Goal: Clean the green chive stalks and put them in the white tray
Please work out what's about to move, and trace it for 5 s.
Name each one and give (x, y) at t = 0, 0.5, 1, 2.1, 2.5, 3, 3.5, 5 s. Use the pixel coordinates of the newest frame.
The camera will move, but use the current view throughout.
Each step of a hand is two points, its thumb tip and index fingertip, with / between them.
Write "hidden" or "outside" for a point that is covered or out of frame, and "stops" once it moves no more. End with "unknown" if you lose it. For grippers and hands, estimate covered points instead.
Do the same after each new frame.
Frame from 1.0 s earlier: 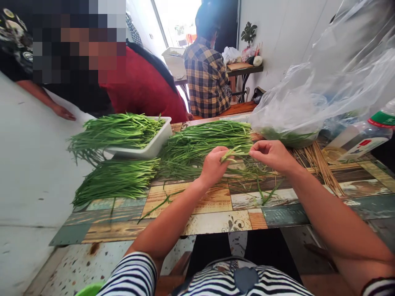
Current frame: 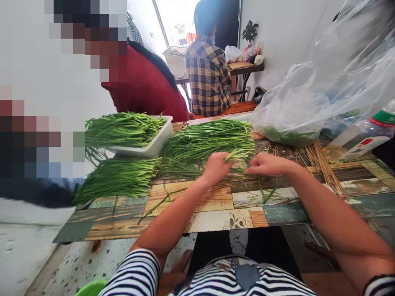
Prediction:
bunch of green chive stalks: (230, 156) (227, 152) (227, 152) (223, 149) (228, 154) (226, 152) (230, 155) (227, 153)
left hand: (235, 159)/(231, 166) (235, 157)/(232, 163) (236, 158)/(232, 163) (230, 150)/(232, 150) (236, 160)/(238, 158) (234, 157)/(233, 157) (235, 159)/(233, 164) (234, 156)/(233, 165)
right hand: (244, 170)/(261, 169) (244, 156)/(243, 156) (241, 154)/(240, 156) (246, 156)/(246, 157) (245, 156)/(244, 157) (250, 155)/(251, 158) (244, 158)/(240, 157) (245, 150)/(247, 155)

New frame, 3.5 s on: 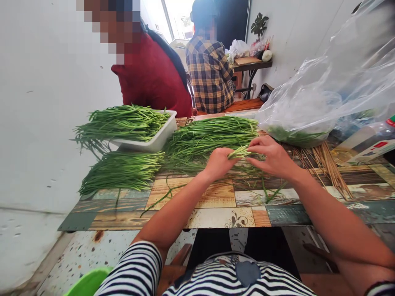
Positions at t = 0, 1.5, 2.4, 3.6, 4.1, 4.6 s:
bunch of green chive stalks: (235, 153) (232, 150) (224, 145) (236, 155) (224, 146) (226, 145)
left hand: (239, 157)/(237, 162) (239, 154)/(237, 163) (233, 144)/(235, 143) (241, 158)/(237, 166) (233, 145)/(232, 154) (236, 148)/(235, 146)
right hand: (249, 156)/(245, 155) (250, 149)/(252, 154) (258, 146)/(258, 148) (244, 160)/(246, 164) (253, 146)/(262, 156) (256, 154)/(257, 158)

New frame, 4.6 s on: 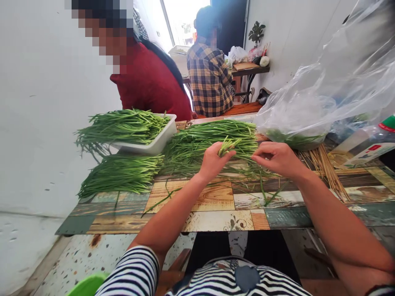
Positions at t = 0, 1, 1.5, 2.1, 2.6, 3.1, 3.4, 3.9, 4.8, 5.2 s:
bunch of green chive stalks: (224, 148) (224, 149) (224, 147) (226, 152) (224, 148) (232, 154) (232, 155) (229, 154) (232, 156) (234, 157)
left hand: (234, 151)/(233, 149) (234, 147)/(235, 152) (233, 149)/(233, 146) (233, 153)/(233, 161) (233, 150)/(234, 150) (239, 158)/(237, 161) (239, 157)/(236, 162) (237, 156)/(237, 161) (236, 157)/(237, 157) (236, 161)/(241, 160)
right hand: (254, 156)/(255, 161) (248, 157)/(256, 164) (254, 157)/(255, 160) (259, 145)/(265, 155) (255, 157)/(254, 159) (251, 157)/(251, 156) (247, 159)/(248, 160) (255, 154)/(265, 160) (259, 159)/(251, 157) (243, 158)/(242, 160)

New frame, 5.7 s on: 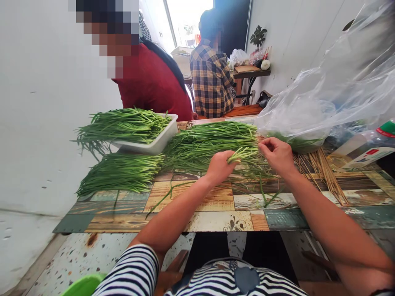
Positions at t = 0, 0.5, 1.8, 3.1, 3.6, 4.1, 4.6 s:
bunch of green chive stalks: (233, 157) (233, 155) (235, 158) (231, 155) (233, 157) (225, 150) (200, 137)
left hand: (239, 161)/(238, 162) (237, 159)/(238, 160) (239, 162)/(238, 165) (238, 157)/(238, 159) (240, 159)/(238, 165) (235, 154)/(234, 156) (216, 132)/(216, 133)
right hand: (259, 145)/(259, 147) (247, 155)/(244, 156) (249, 148)/(257, 163) (254, 155)/(252, 156) (243, 159)/(242, 159) (247, 160)/(254, 168) (256, 159)/(258, 162)

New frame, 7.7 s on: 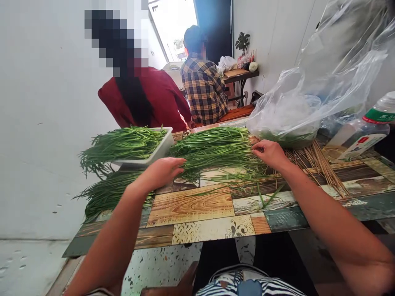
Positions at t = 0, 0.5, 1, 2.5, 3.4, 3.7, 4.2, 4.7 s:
left hand: (185, 168)/(186, 161) (223, 158)/(228, 156) (223, 159)/(226, 153) (233, 163)/(237, 160) (232, 158)/(234, 159) (232, 157)/(232, 156) (234, 160)/(237, 162) (231, 158)/(233, 162)
right hand: (254, 151)/(251, 151) (250, 151)/(249, 152) (251, 148)/(250, 149) (245, 164)/(242, 164) (253, 153)/(253, 155) (252, 162)/(261, 167) (240, 157)/(241, 160) (257, 144)/(261, 152)

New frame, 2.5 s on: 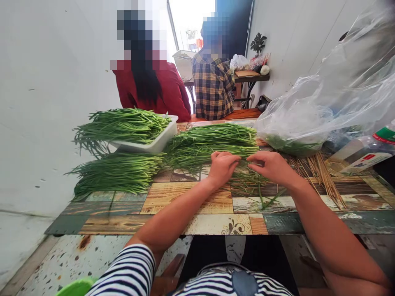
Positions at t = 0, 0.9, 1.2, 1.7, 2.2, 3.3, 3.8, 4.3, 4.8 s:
a few thin green chive stalks: (238, 159) (234, 157) (233, 155) (238, 158) (236, 157) hidden (238, 158) (238, 162) (227, 150)
right hand: (250, 164)/(246, 163) (261, 154)/(260, 156) (258, 163)/(266, 169) (246, 156)/(246, 160) (264, 146)/(267, 155) (259, 148)/(258, 149) (248, 156)/(248, 158) (256, 151)/(263, 163) (255, 152)/(253, 153)

